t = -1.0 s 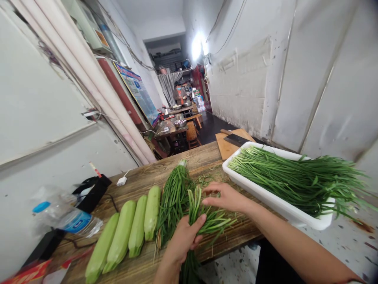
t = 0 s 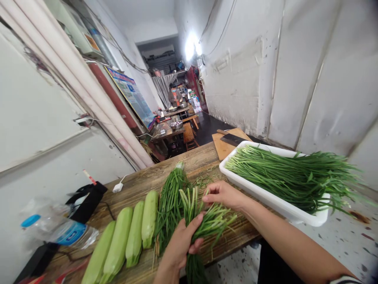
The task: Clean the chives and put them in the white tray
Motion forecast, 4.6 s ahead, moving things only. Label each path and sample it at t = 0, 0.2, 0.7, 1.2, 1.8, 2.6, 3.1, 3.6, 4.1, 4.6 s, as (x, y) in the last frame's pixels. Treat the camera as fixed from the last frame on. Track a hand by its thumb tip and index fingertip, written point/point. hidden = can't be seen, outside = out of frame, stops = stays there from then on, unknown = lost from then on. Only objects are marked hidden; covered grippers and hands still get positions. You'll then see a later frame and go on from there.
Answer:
left hand: (204, 212)/(204, 217) (204, 211)/(203, 221) (205, 211)/(202, 226) (204, 209)/(203, 213) (203, 209)/(200, 218) (199, 215)/(195, 223) (202, 215)/(196, 225) (200, 212)/(198, 220) (200, 216)/(198, 224) (197, 216)/(193, 225)
right hand: (202, 200)/(207, 203) (207, 202)/(207, 202) (206, 207)/(209, 207) (201, 198)/(204, 201) (205, 204)/(202, 200) (206, 188)/(218, 190) (191, 204)/(198, 204) (204, 190)/(202, 191) (208, 181)/(214, 187) (204, 183)/(207, 191)

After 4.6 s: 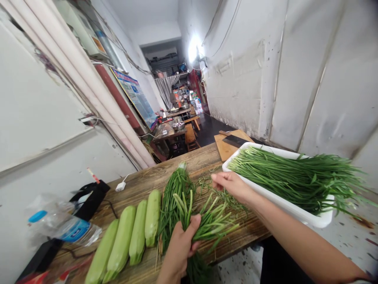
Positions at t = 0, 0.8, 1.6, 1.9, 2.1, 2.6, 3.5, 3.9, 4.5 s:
loose handful of chives: (200, 232) hidden (210, 227) (211, 225) (210, 223) (211, 227) (211, 238) (209, 241) (209, 236)
right hand: (209, 182)/(211, 190) (203, 210)/(208, 208) (207, 209)/(211, 208) (213, 187)/(219, 193) (215, 181)/(216, 186) (210, 201)/(207, 191) (213, 204)/(209, 201) (213, 190)/(217, 198) (203, 213)/(206, 212)

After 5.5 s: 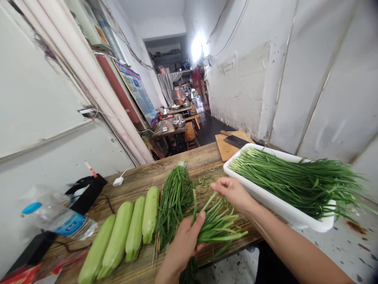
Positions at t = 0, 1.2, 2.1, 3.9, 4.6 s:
loose handful of chives: (206, 231) (208, 231) (208, 244) hidden (213, 242)
left hand: (207, 212)/(203, 230) (208, 213)/(205, 229) (210, 224)/(203, 246) unknown
right hand: (210, 185)/(219, 194) (206, 209)/(209, 211) (216, 206)/(221, 212) (224, 199)/(239, 210) (210, 217)/(200, 206)

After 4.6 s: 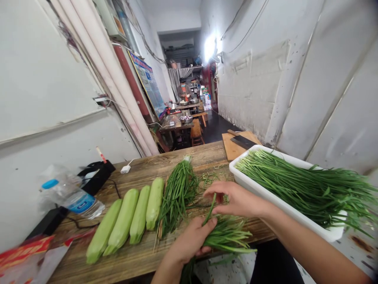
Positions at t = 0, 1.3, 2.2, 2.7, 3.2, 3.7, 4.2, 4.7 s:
loose handful of chives: (215, 237) (219, 241) (219, 231) (225, 238) (222, 236) (221, 242) (222, 245) (220, 242)
left hand: (221, 217)/(215, 232) (222, 221)/(220, 238) (223, 212)/(220, 227) (227, 217)/(223, 230) (227, 217)/(220, 234) (224, 219)/(219, 234) (226, 225)/(223, 240) (224, 221)/(222, 236)
right hand: (214, 212)/(205, 200) (216, 181)/(226, 194) (219, 186)/(217, 185) (217, 214)/(215, 219) (224, 173)/(228, 185) (216, 214)/(218, 225) (218, 205)/(220, 217) (216, 188)/(221, 200)

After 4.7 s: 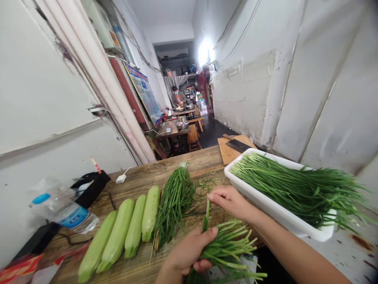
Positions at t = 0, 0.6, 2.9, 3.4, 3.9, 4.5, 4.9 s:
loose handful of chives: (216, 248) (216, 247) (291, 180) hidden hidden hidden hidden
banded bundle of chives: (175, 200) (175, 200) (175, 200) (180, 197) (180, 180) stops
left hand: (219, 227)/(218, 243) (218, 224)/(217, 238) (201, 215)/(202, 210) (183, 171)/(179, 170) (181, 159)/(178, 159) (169, 142)/(150, 131) (178, 149)/(171, 145)
right hand: (211, 194)/(216, 205) (203, 210)/(205, 209) (244, 184)/(242, 169) unknown

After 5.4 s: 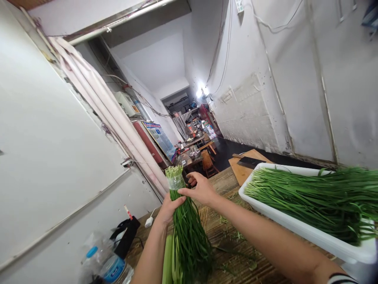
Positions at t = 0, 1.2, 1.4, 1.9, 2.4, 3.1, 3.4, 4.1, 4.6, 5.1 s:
banded bundle of chives: (187, 223) (188, 221) (188, 221) (181, 226) (182, 228) (184, 231) (189, 227) stops
left hand: (185, 197)/(185, 190) (196, 196)/(193, 187) (202, 197)/(195, 189) (203, 207)/(196, 194) (209, 214)/(204, 201) (209, 219)/(208, 208) (207, 217)/(211, 206) (207, 219)/(212, 210) (208, 220)/(215, 211) (205, 216)/(209, 205)
right hand: (181, 190)/(185, 177) (193, 187)/(190, 179) (199, 189)/(199, 179) (213, 196)/(214, 177) (215, 193)/(218, 191) (220, 213)/(216, 205) (223, 211)/(221, 204) (227, 227)/(220, 224) (223, 216)/(223, 221) (233, 227)/(233, 232)

